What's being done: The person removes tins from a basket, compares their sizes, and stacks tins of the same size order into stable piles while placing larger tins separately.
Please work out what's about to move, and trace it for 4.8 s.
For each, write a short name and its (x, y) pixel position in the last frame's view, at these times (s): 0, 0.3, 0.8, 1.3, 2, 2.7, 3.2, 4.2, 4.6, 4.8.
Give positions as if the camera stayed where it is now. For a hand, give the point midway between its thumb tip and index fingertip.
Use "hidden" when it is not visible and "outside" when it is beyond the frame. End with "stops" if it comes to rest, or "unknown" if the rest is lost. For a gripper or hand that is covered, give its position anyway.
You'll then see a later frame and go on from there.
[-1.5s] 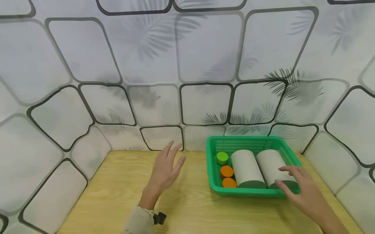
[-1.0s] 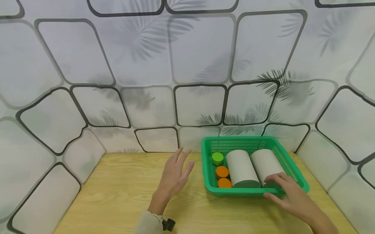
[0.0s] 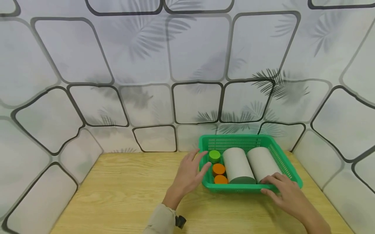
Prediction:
small orange tin: (219, 170) (219, 170) (219, 170) (221, 169) (222, 170) (221, 169) (216, 161) (178, 160) (172, 160) (170, 161)
left hand: (209, 157) (217, 161) (222, 164) (223, 169) (223, 170) (222, 169) (219, 162) (183, 159) (177, 158) (174, 159)

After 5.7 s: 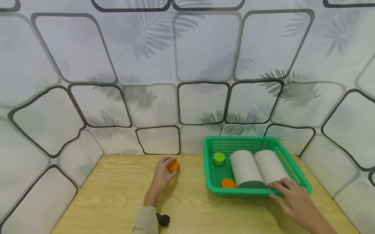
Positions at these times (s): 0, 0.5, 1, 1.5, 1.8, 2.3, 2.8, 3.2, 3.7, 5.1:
small orange tin: (229, 183) (229, 183) (229, 183) (229, 183) (229, 183) (229, 183) (229, 183) (229, 183) (230, 184) (228, 171)
left hand: (177, 165) (181, 164) (180, 164) (189, 161) (201, 166) (223, 173) (233, 178) (232, 182) (228, 180) (231, 172)

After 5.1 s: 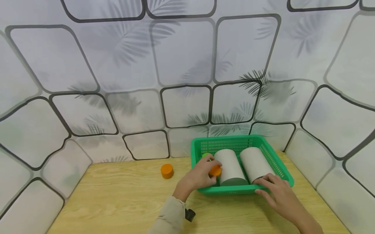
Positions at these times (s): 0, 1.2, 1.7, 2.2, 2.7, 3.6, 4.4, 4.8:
small orange tin: (215, 171) (189, 157) (173, 154) (165, 154) (164, 157) (165, 163) stops
left hand: (218, 171) (191, 157) (175, 153) (167, 154) (166, 156) (167, 161) stops

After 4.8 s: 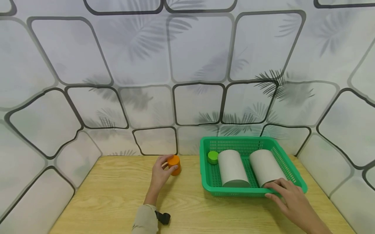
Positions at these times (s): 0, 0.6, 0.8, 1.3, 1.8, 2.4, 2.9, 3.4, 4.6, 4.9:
left hand: (175, 160) (173, 154) (173, 153) (181, 152) (201, 158) (217, 160) (218, 158) stops

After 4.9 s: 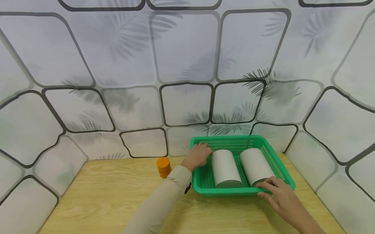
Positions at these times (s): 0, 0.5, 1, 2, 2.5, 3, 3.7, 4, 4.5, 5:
small green tin: hidden (206, 157) (200, 158) (170, 158) (158, 156) (159, 154) (161, 157) stops
left hand: (209, 156) (207, 154) (205, 156) (174, 157) (163, 153) (160, 152) (162, 156) (163, 157) (163, 157) (160, 153)

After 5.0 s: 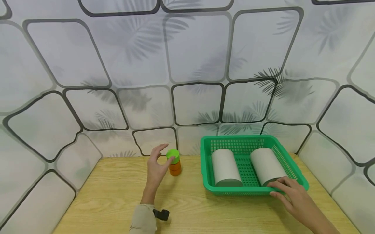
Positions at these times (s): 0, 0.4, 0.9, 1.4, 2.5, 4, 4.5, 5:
large white tin: (226, 168) (226, 168) (226, 168) (226, 168) (227, 168) (227, 154) (222, 150) (203, 149)
left hand: (171, 151) (174, 148) (192, 154) (214, 157) (232, 156) (225, 141) (214, 138) (194, 139)

